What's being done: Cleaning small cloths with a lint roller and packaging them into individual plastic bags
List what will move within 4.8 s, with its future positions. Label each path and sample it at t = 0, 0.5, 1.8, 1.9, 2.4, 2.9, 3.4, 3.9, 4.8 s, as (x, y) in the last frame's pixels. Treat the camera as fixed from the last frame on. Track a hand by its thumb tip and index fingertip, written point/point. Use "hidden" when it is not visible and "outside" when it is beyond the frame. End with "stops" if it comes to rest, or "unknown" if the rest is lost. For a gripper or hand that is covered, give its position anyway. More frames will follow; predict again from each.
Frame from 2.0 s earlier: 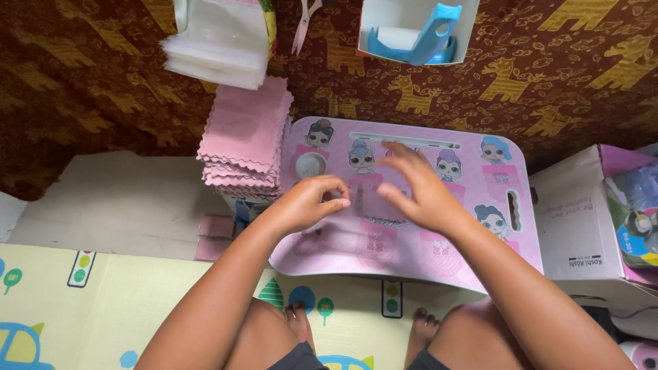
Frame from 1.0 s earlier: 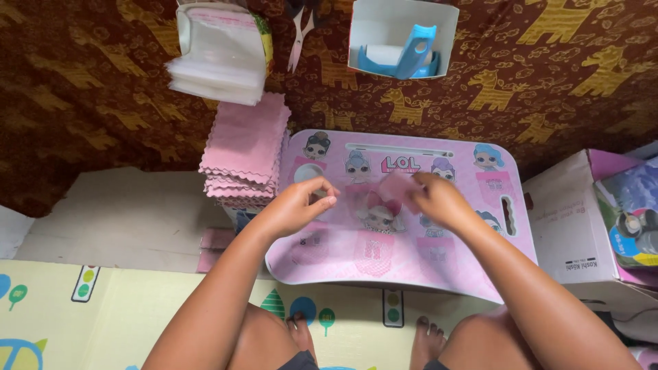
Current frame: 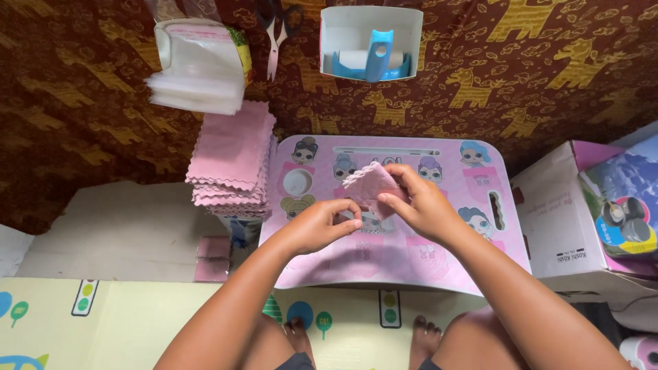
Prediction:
folded pink quilted cloth: (372, 189) (370, 194) (373, 200) (374, 201) (377, 208) (379, 210) (373, 214) (373, 217) (362, 217)
left hand: (354, 226)/(356, 225) (351, 221)/(354, 220) (357, 221)/(343, 162) (354, 220)/(342, 164) (354, 216)/(352, 169) (355, 218)/(354, 172) (354, 219)/(356, 174) (363, 233)/(374, 213) (360, 214)/(370, 209)
right hand: (384, 199)/(384, 172) (381, 204)/(377, 169) (378, 213)/(381, 156) (375, 216)/(376, 159) (376, 211)/(372, 182) (370, 206)/(374, 183) (375, 214)/(367, 185) (371, 217)/(364, 175) (371, 212)/(359, 182)

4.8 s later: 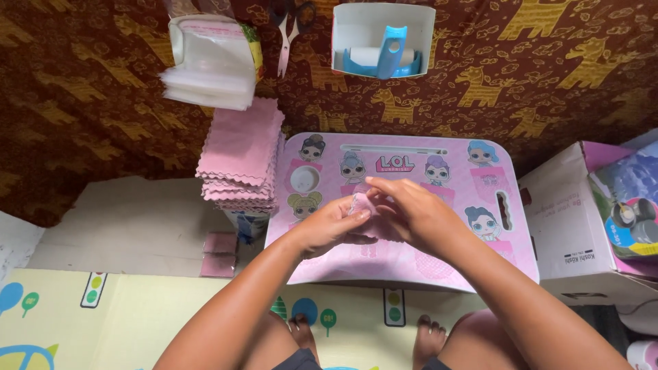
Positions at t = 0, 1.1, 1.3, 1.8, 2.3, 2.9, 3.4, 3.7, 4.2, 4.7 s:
folded pink quilted cloth: (370, 215) (372, 204) (374, 204) (373, 205) (375, 201) stops
clear plastic bag: (370, 226) (373, 206) (375, 206) (375, 199) (378, 190) (379, 185) stops
left hand: (368, 212)/(378, 207) (363, 195)/(377, 178) (362, 196)/(375, 178) (355, 190)/(365, 164) (358, 194)/(359, 164) (360, 193)/(359, 164) (358, 185)/(355, 161) (356, 183)/(356, 163) (357, 183)/(357, 166) (351, 176)/(358, 169)
right hand: (381, 210)/(370, 180) (400, 194)/(411, 149) (401, 193)/(412, 150) (405, 195)/(413, 150) (403, 194)/(412, 151) (405, 193)/(413, 151) (404, 193)/(414, 147) (407, 189)/(417, 147) stops

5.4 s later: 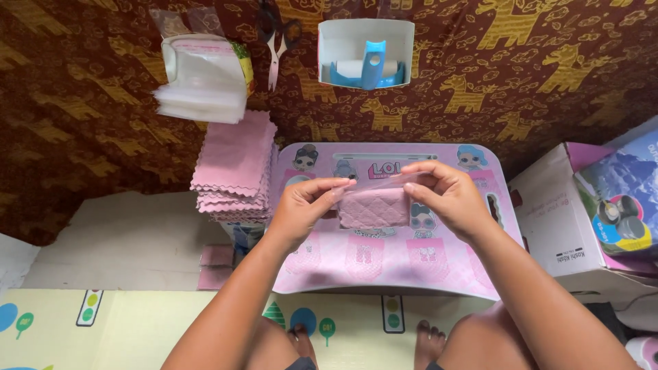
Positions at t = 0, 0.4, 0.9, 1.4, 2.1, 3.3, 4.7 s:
folded pink quilted cloth: (373, 208) (372, 205) (374, 204) (372, 200) (374, 193) (363, 184) (351, 187)
clear plastic bag: (374, 198) (375, 206) (374, 203) (373, 199) (375, 192) (364, 183) (351, 185)
left hand: (343, 190)/(348, 178) (337, 198)/(343, 181) (343, 195)/(349, 183) (344, 191)/(349, 183) (346, 184)/(349, 179) (328, 176)/(337, 176) (317, 176)/(322, 172)
right hand: (407, 188)/(404, 168) (407, 197)/(402, 187) (417, 200)/(402, 196) (399, 199)/(394, 171) (411, 173)/(400, 166) (412, 182)/(400, 160) (377, 181)/(378, 159)

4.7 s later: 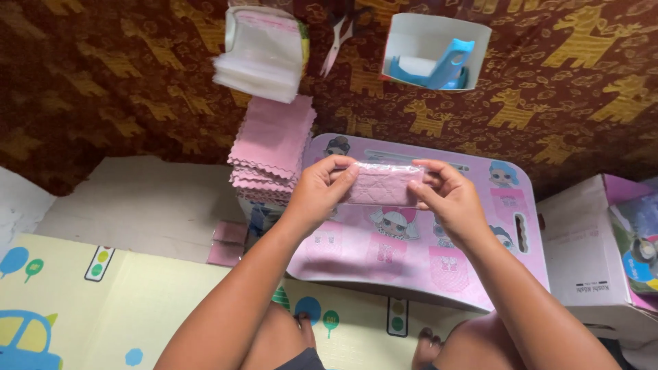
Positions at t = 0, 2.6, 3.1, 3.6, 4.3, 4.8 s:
folded pink quilted cloth: (383, 186) (266, 259) (264, 260) (257, 265) stops
clear plastic bag: (383, 184) (266, 259) (264, 260) (257, 265) stops
left hand: (354, 170)/(358, 166) (260, 273)/(259, 275) (259, 279)/(256, 279) (263, 283)/(257, 275) (218, 187)/(220, 181) (229, 173)/(230, 167)

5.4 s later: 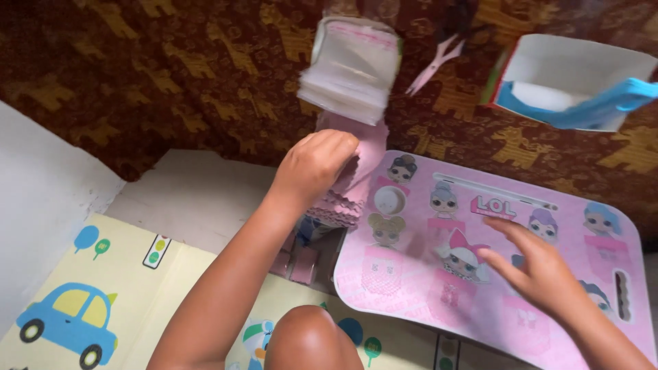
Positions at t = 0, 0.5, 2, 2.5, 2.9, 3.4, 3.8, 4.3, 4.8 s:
pink and grey scalloped cloth: (355, 154) (484, 261) (498, 273) stops
blue lint roller: (571, 106) (571, 106) (571, 106) (571, 106) (571, 106) (629, 61) (528, 229) (503, 244) (507, 244)
left hand: (350, 156)/(354, 149) (502, 216)/(506, 213) (455, 299)/(453, 245) (452, 300)/(456, 246) (443, 298)/(458, 241) (441, 296)/(453, 238) (443, 289)/(445, 233) stops
right hand: (479, 256)/(486, 222) (488, 279)/(499, 240) (481, 320)/(488, 273) (486, 307)/(493, 259) (588, 171)/(538, 141) outside (623, 268)/(605, 231) (574, 266)/(537, 243) (575, 259)/(538, 241)

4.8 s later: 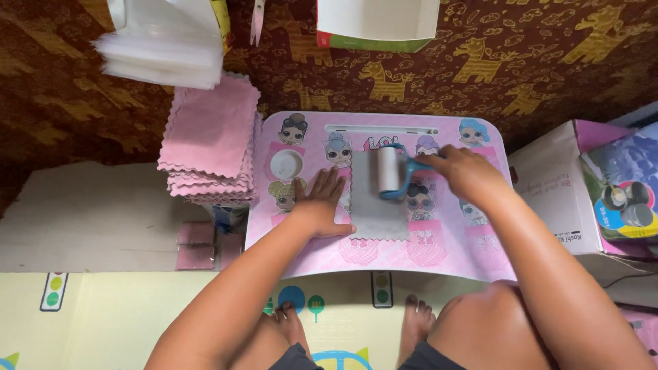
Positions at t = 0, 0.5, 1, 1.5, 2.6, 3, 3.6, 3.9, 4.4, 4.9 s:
blue lint roller: (401, 171) (399, 164) (402, 164) (383, 162) (377, 171) (375, 171) (420, 170) (393, 167) (412, 169) (409, 198)
right hand: (449, 166)/(419, 159) (443, 164)/(417, 154) (444, 163)/(421, 154) (428, 163)/(398, 153) (420, 171)/(395, 163) (416, 173)/(392, 162) (462, 174)/(441, 161) (434, 171)/(410, 158) (452, 175)/(432, 160) (454, 204)/(432, 191)

